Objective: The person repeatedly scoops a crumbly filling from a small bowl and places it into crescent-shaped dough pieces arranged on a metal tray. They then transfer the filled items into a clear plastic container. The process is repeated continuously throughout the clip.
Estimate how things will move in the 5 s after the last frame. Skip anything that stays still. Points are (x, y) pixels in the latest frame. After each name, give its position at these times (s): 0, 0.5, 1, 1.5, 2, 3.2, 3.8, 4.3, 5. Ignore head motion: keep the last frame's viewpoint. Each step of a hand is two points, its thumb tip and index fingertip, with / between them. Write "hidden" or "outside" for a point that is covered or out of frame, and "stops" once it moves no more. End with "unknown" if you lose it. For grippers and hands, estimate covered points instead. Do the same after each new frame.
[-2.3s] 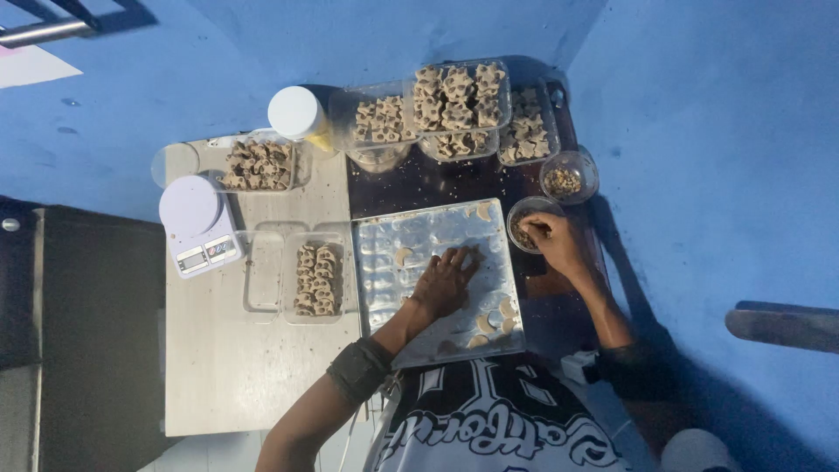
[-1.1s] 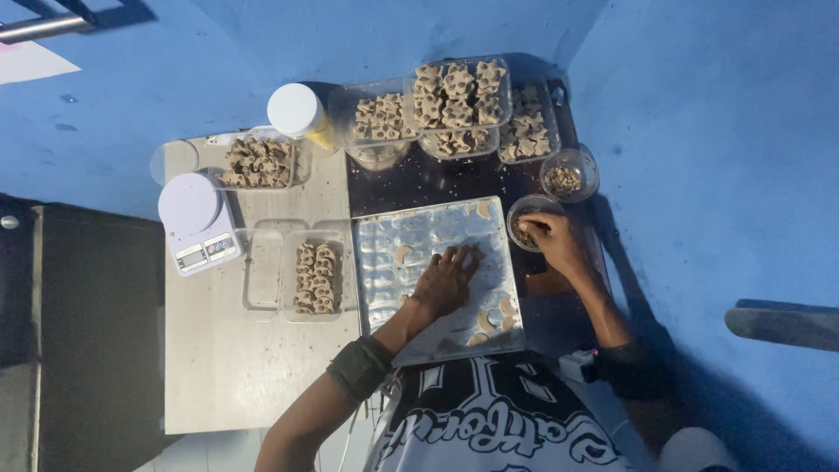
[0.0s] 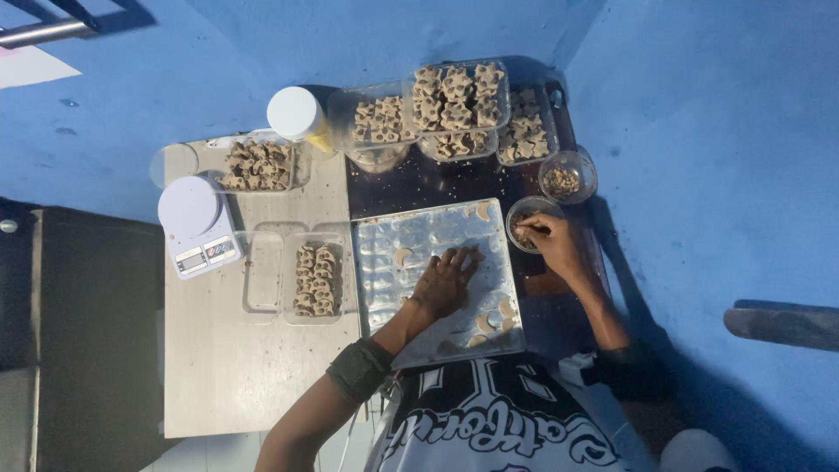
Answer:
right hand: (518, 231)/(519, 224) (522, 229)/(520, 221) (524, 225)/(523, 221) (524, 226)/(520, 219) (521, 227)/(518, 220) (482, 257)/(478, 249) (482, 259)/(479, 250) (486, 266)/(481, 258) (492, 266)/(480, 249)

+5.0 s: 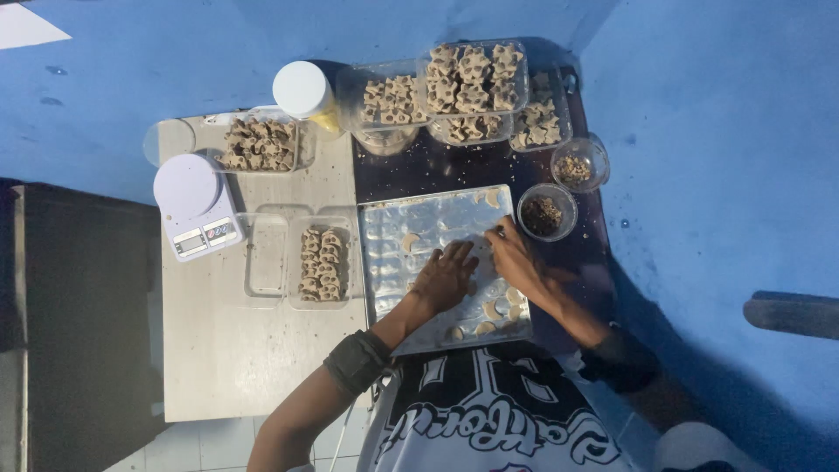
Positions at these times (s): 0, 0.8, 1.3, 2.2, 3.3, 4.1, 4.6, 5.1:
crescent-shaped dough piece: (482, 245) (491, 249) (435, 247) (312, 266) hidden hidden hidden hidden
crescent-shaped dough piece: (492, 311) (492, 311) (492, 311) (492, 311) (492, 311) (485, 304) (474, 296) (489, 238)
left hand: (467, 275)/(473, 260) (466, 288)/(469, 260) (413, 296)/(408, 258) (301, 343)/(284, 321) (392, 291)/(387, 265) (451, 301)/(453, 276) (447, 295)/(446, 268) (452, 289)/(455, 264)
right hand: (497, 253)/(486, 236) (485, 257)/(490, 252) (439, 243)/(442, 241) (319, 275)/(316, 270) (451, 262)/(450, 248) (492, 313)/(484, 287) (478, 330)/(476, 303) (486, 248)/(481, 228)

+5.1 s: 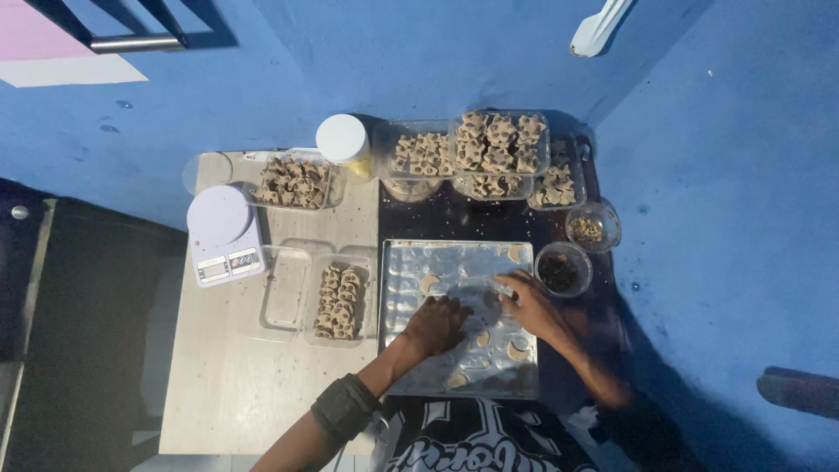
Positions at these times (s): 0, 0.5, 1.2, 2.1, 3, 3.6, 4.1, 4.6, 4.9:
left hand: (464, 337)/(467, 311) (485, 331)/(487, 301) (484, 329)/(492, 300) stops
right hand: (499, 298)/(495, 279) (542, 273)/(543, 258) (538, 271)/(539, 265) (544, 270)/(541, 262) (550, 262)/(550, 248) (544, 264)/(547, 258) (553, 255)/(554, 249) (555, 250)/(554, 245) (550, 256)/(551, 247)

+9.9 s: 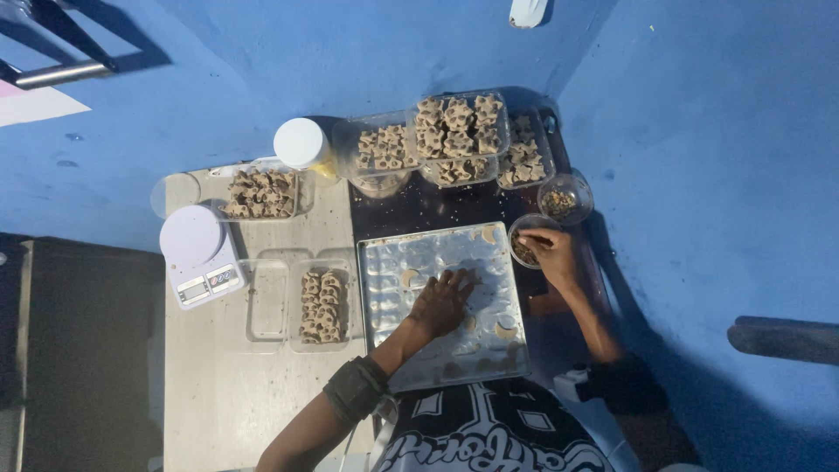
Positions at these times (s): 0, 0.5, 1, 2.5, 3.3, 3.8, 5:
right hand: (521, 239)/(520, 232) (524, 234)/(521, 235) (482, 265)/(475, 260) (502, 263)/(496, 253) (516, 244)/(520, 237) (520, 243)/(521, 234) (530, 240)/(527, 232)

